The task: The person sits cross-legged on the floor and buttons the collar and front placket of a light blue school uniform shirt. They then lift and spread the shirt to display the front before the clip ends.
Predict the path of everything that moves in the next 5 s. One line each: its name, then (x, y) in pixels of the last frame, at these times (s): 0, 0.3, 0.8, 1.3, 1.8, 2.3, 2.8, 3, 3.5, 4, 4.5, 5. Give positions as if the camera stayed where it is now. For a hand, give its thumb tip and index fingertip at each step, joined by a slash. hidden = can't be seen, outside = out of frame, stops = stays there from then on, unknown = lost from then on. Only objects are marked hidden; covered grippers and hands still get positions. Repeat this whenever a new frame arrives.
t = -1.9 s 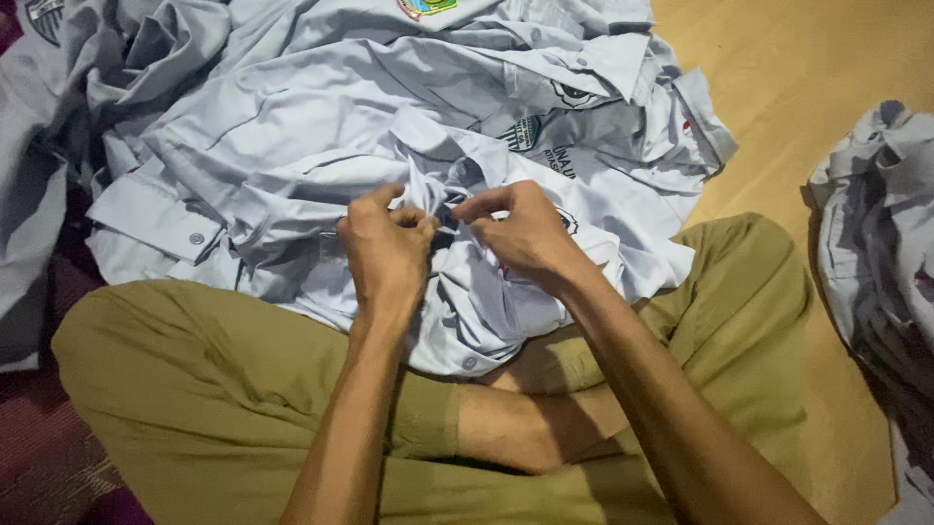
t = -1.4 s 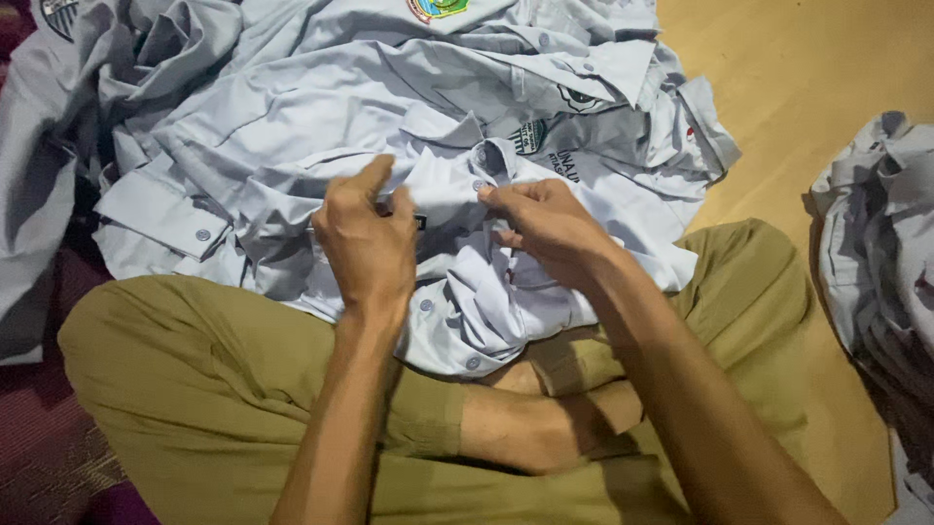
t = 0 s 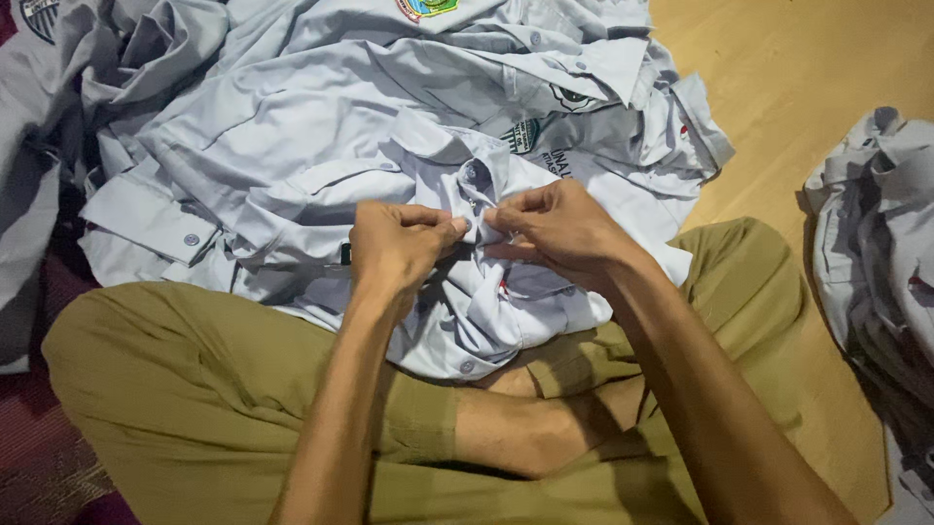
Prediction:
left hand: (455, 227)/(449, 220) (463, 222)/(461, 218) stops
right hand: (483, 217)/(490, 228) (488, 223)/(490, 236) (483, 226)/(482, 232) (484, 225)/(480, 225) (482, 224)/(477, 220) (483, 236)/(493, 231) (492, 222)/(503, 217) (480, 231)/(490, 232) (478, 229)/(492, 241) (477, 230)/(472, 232) (499, 226)/(487, 222) (467, 234)/(476, 224)

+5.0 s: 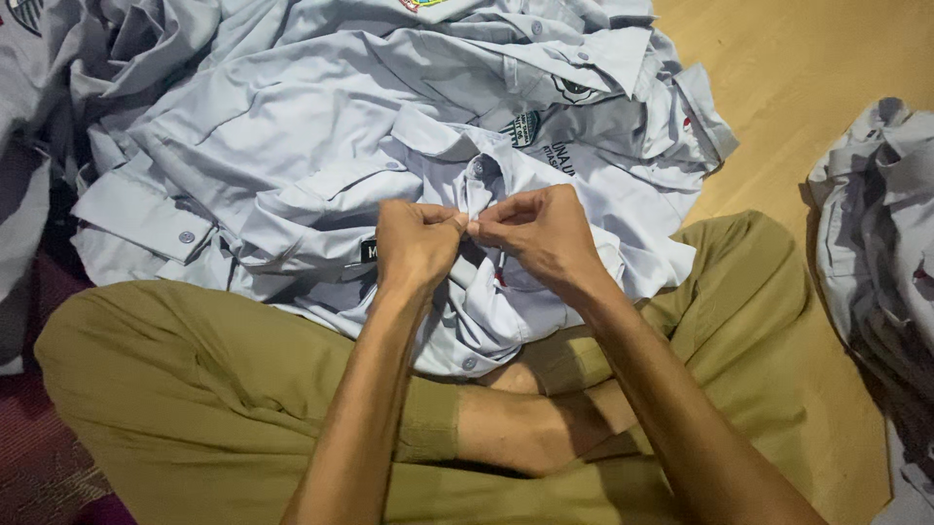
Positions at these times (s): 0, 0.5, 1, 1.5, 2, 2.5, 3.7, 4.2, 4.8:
left hand: (460, 216)/(463, 217) (470, 207)/(468, 212) (467, 210)/(469, 208) (470, 198)/(460, 193) (470, 203)/(469, 196) (470, 198)/(462, 185) (468, 196)/(462, 190) (468, 197)/(475, 195) (464, 202)/(464, 198)
right hand: (467, 229)/(476, 219) (477, 214)/(483, 219) (473, 217)/(481, 218) (470, 210)/(477, 215) (473, 205)/(481, 201) (484, 206)/(491, 214) (468, 203)/(474, 209) (481, 200)/(481, 207) (464, 203)/(485, 210)

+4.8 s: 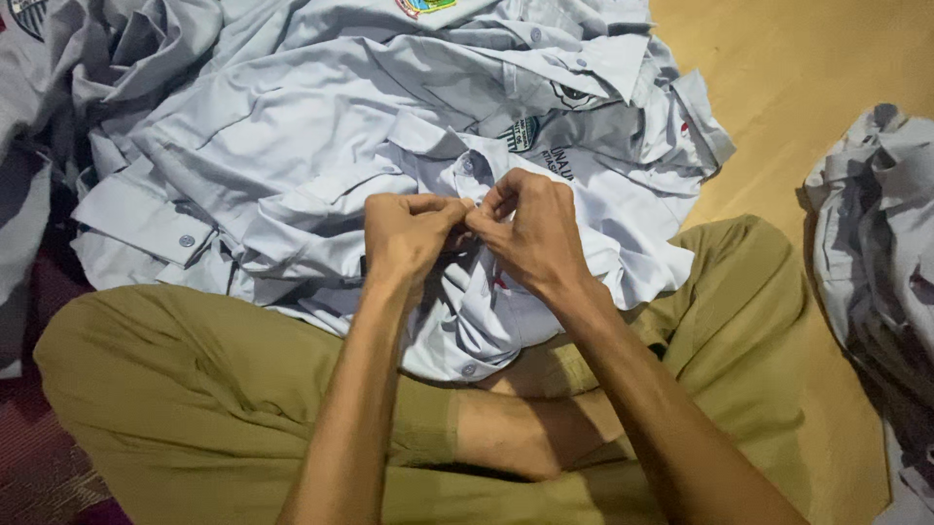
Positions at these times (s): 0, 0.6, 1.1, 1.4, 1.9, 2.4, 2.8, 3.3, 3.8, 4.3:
light blue uniform shirt with name tag: (429, 213) (427, 214) (428, 212) (427, 209) (430, 204) (428, 195) (430, 192) (432, 201) (428, 201) (424, 221)
left hand: (464, 208)/(464, 204) (462, 214)/(466, 213) (465, 213)/(459, 202) (463, 201)/(466, 198) (472, 176)/(468, 163) (472, 155)/(469, 143) (450, 219)/(443, 193) (447, 230)/(434, 228) (430, 235)/(428, 242) (438, 243)/(428, 248)
right hand: (465, 209)/(485, 216) (476, 209)/(484, 215) (481, 198)/(482, 204) (477, 195)/(477, 190) (480, 170)/(479, 179) (472, 181)/(480, 172) (475, 155)/(486, 143) (473, 231)/(492, 231) (499, 229)/(499, 234) (504, 242)/(532, 224)

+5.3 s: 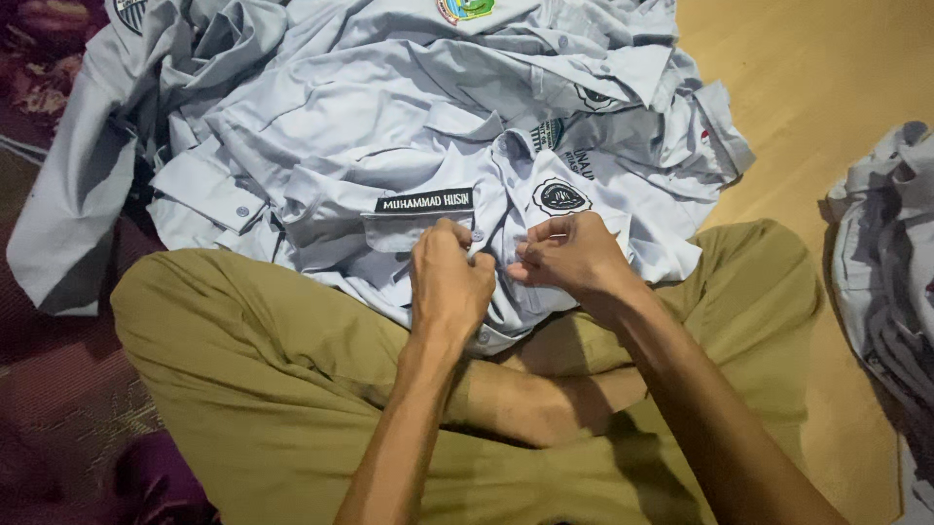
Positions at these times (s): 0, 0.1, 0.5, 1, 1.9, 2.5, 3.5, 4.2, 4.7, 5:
light blue uniform shirt with name tag: (457, 201) (457, 202) (465, 187) stops
left hand: (471, 256)/(466, 241) (483, 258)/(471, 244) (545, 189)/(516, 200) (506, 193)/(496, 194) (510, 204)/(512, 207) (514, 207)/(512, 210) (523, 201)/(518, 207) (509, 198)/(513, 205) (514, 204)/(515, 209) (512, 213)/(514, 212)
right hand: (516, 249)/(517, 248) (503, 250)/(511, 252) (529, 183)/(527, 198) (548, 182)/(549, 186) (520, 200)/(532, 203) (525, 207)/(533, 209) (524, 199)/(521, 208) (531, 201)/(526, 199) (533, 214)/(527, 205) (526, 218)/(530, 217)

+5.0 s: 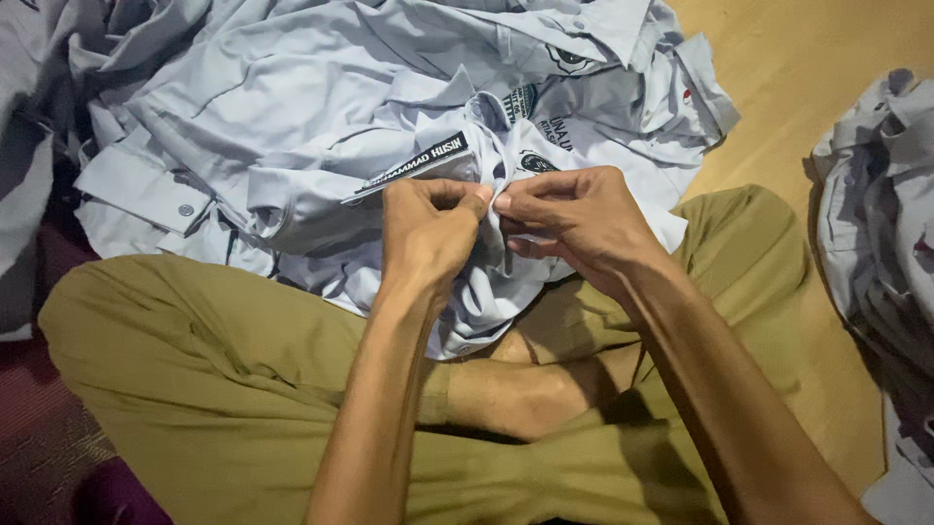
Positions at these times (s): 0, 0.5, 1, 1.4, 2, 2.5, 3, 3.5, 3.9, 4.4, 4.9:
left hand: (483, 197)/(485, 196) (481, 191)/(475, 190) (473, 186)/(484, 189) (465, 188)/(476, 192) (483, 193)/(489, 198) (470, 190)/(490, 199) (474, 185)/(475, 203) (431, 222)/(452, 212) (487, 181)/(485, 183) (486, 189)/(488, 193) (484, 198)/(492, 209)

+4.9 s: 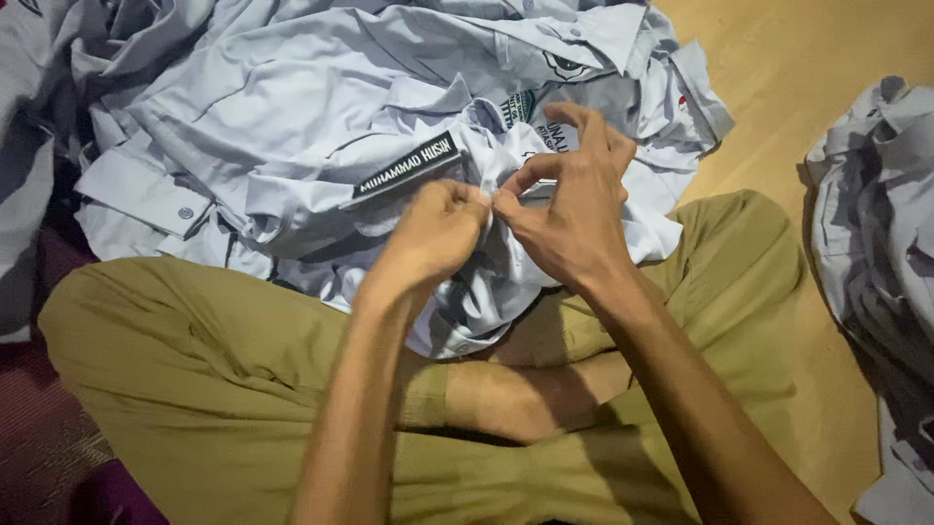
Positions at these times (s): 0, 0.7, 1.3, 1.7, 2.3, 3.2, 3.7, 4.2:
left hand: (481, 202)/(489, 213) (478, 172)/(468, 169) (480, 174)/(469, 181) (475, 178)/(470, 188) (476, 188)/(481, 191) (467, 190)/(473, 192) (470, 186)/(470, 185) (464, 170)/(463, 165)
right hand: (500, 193)/(501, 204) (491, 175)/(499, 187) (492, 176)/(500, 191) (502, 184)/(499, 191) (503, 184)/(503, 193) (505, 187)/(542, 154) (488, 195)/(495, 186) (488, 210)/(504, 204)

